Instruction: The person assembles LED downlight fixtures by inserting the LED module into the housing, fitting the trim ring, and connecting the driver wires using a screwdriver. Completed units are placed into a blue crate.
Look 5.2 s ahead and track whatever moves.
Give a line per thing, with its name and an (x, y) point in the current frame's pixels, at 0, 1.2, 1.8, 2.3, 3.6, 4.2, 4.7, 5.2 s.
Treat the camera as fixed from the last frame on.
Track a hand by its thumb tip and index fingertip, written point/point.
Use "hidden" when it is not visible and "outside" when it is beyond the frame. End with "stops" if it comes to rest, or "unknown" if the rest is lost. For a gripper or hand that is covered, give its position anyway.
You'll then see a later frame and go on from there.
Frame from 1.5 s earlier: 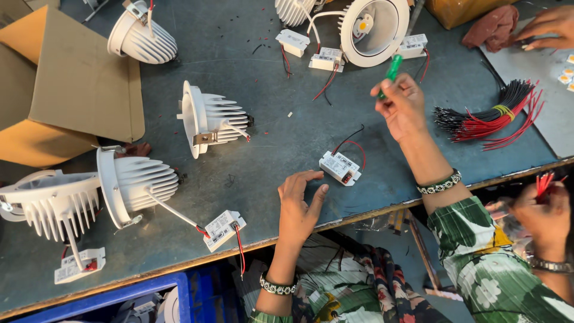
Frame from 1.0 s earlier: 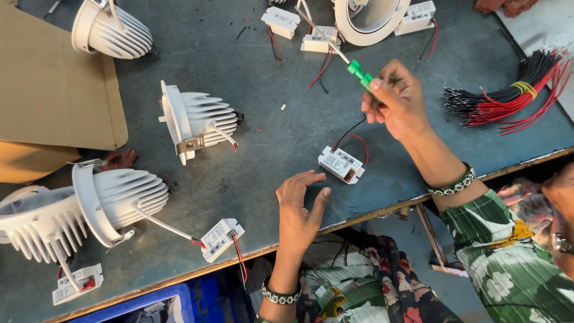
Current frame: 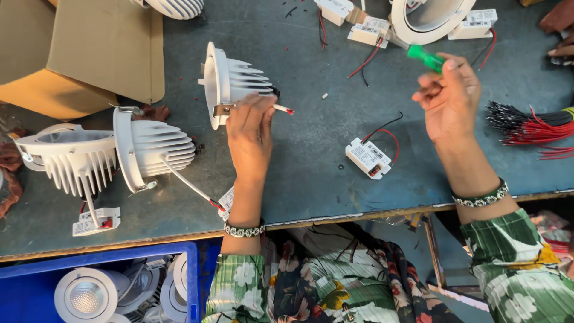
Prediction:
green-handled screwdriver: (414, 52) (364, 195) (347, 217) (350, 225) (411, 177) (408, 143) (385, 137) (377, 140)
white finned LED downlight: (235, 85) (264, 154) (264, 155) (256, 159) (259, 150) (253, 155) (251, 168) (246, 168)
left hand: (274, 108)/(272, 98) (317, 201)/(318, 190) (318, 222)/(319, 208) (322, 211)/(319, 207) (329, 198)/(325, 195) (335, 200)/(331, 198) (331, 194)/(328, 194) (330, 191)/(327, 190)
right hand: (452, 63)/(442, 63) (340, 201)/(335, 196) (330, 222)/(331, 214) (332, 205)/(332, 204) (392, 169)/(387, 156) (507, 87)/(447, 124) (451, 65)/(412, 112) (433, 71)/(408, 116)

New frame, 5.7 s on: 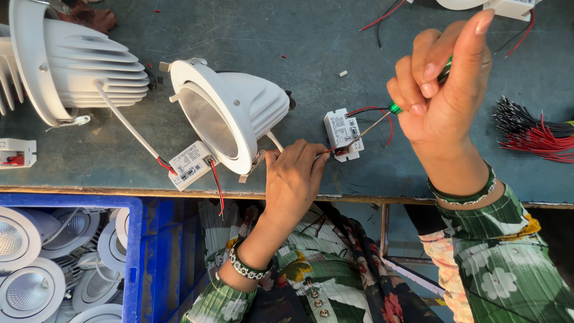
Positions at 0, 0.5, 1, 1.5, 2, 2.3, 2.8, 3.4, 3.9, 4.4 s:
green-handled screwdriver: (396, 108) (393, 112) (389, 117) (381, 133) (382, 135) (372, 142) stops
white finned LED downlight: (229, 114) (228, 114) (230, 113) (225, 108) (231, 102) stops
right hand: (497, 24)/(437, 84) (479, 41)/(430, 89) (469, 54)/(430, 92) (457, 88)/(425, 105) (455, 92)/(430, 109) (447, 111)/(423, 124) (434, 119)/(416, 132) (437, 122)/(419, 133) (437, 126)/(417, 134) (440, 121)/(422, 132)

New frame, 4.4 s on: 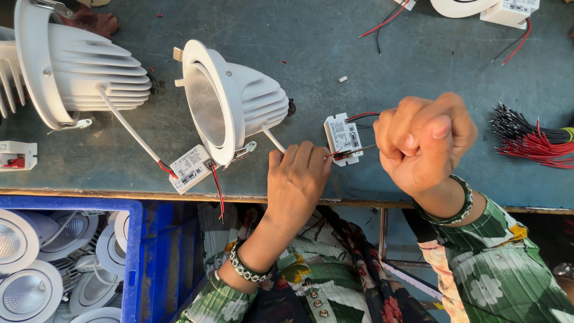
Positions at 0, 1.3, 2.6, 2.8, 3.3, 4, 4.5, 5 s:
green-handled screwdriver: (373, 146) hidden outside (531, 104) (386, 164) (386, 161) (381, 157) (380, 156)
white finned LED downlight: (231, 100) (231, 115) (220, 121) (224, 123) (227, 121) (224, 119) (229, 109) (229, 108)
white LED driver with red and black wires: (343, 139) (343, 139) (343, 139) (343, 139) (346, 150) (341, 152) stops
red-handled wire cutters: hidden outside (517, 35) (569, 54) (569, 54) hidden hidden hidden
left hand: (330, 158)/(322, 159) (336, 169)/(328, 167) (341, 178)/(336, 174) (341, 182)/(336, 177) (339, 182)/(335, 178) (328, 193)/(328, 185) (326, 183)/(320, 177) (322, 178)/(318, 177)
right hand: (439, 124)/(421, 134) outside (500, 65)/(502, 44) (463, 46)/(480, 16) (365, 194)/(341, 135) (347, 178)/(338, 134) stops

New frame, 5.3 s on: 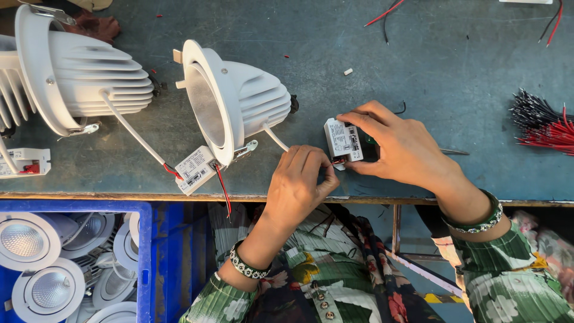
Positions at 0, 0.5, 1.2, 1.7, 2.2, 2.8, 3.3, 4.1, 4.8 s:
green-handled screwdriver: (386, 142) (384, 142) (384, 145) (385, 146) (458, 153) (403, 148) (395, 148) (387, 158) (385, 165)
right hand: (351, 166)/(342, 119) (353, 165)/(342, 117) (351, 166)/(339, 119) (350, 168)/(338, 119) (468, 153)/(478, 144) (517, 117)/(457, 146) (486, 131)/(444, 151) (392, 156)/(406, 179) (391, 160)/(406, 182)

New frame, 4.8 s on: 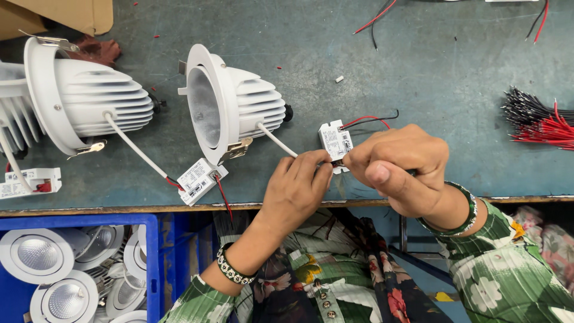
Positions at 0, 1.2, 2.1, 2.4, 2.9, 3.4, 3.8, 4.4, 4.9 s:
green-handled screwdriver: (377, 166) (453, 129) (386, 56) stops
white finned LED downlight: (232, 103) (226, 97) (226, 97) (226, 97) (226, 97) (195, 63) outside outside outside
white LED driver with red and black wires: (336, 144) (334, 155) (305, 181) (305, 181) (326, 154) (272, 151) (182, 84) (170, 77) (170, 77)
left hand: (328, 174)/(327, 165) (328, 177)/(321, 162) (280, 181)/(266, 167) (278, 184)/(266, 171) (246, 178)/(204, 167) (177, 66)/(147, 42) outside (78, 182)/outside (197, 175)/(170, 151)
right hand: (375, 165)/(393, 184) (509, 116)/(492, 132) (322, 237)/(301, 234) (342, 168)/(334, 160) (348, 158)/(347, 142) (347, 162)/(346, 154) (356, 155)/(356, 146) (362, 144)/(360, 138) (342, 130)/(336, 129)

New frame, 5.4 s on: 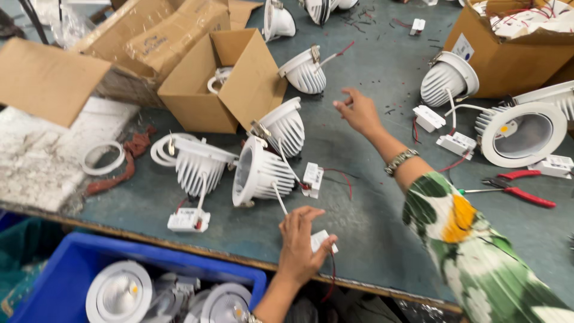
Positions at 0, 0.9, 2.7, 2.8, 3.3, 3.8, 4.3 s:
white finned LED downlight: (305, 72) (344, 106) (411, 31) stops
left hand: (336, 238)/(320, 211) (336, 234)/(326, 215) (327, 233)/(322, 224) (328, 234)/(322, 225) (333, 230)/(326, 216) (323, 230)/(316, 220) (328, 230)/(322, 222)
right hand: (334, 103)/(343, 91) (385, 91)/(375, 93) (364, 102)/(362, 97) (360, 126)/(358, 118) (448, 222)/(440, 212) (441, 243)/(434, 238) (446, 242)/(441, 238)

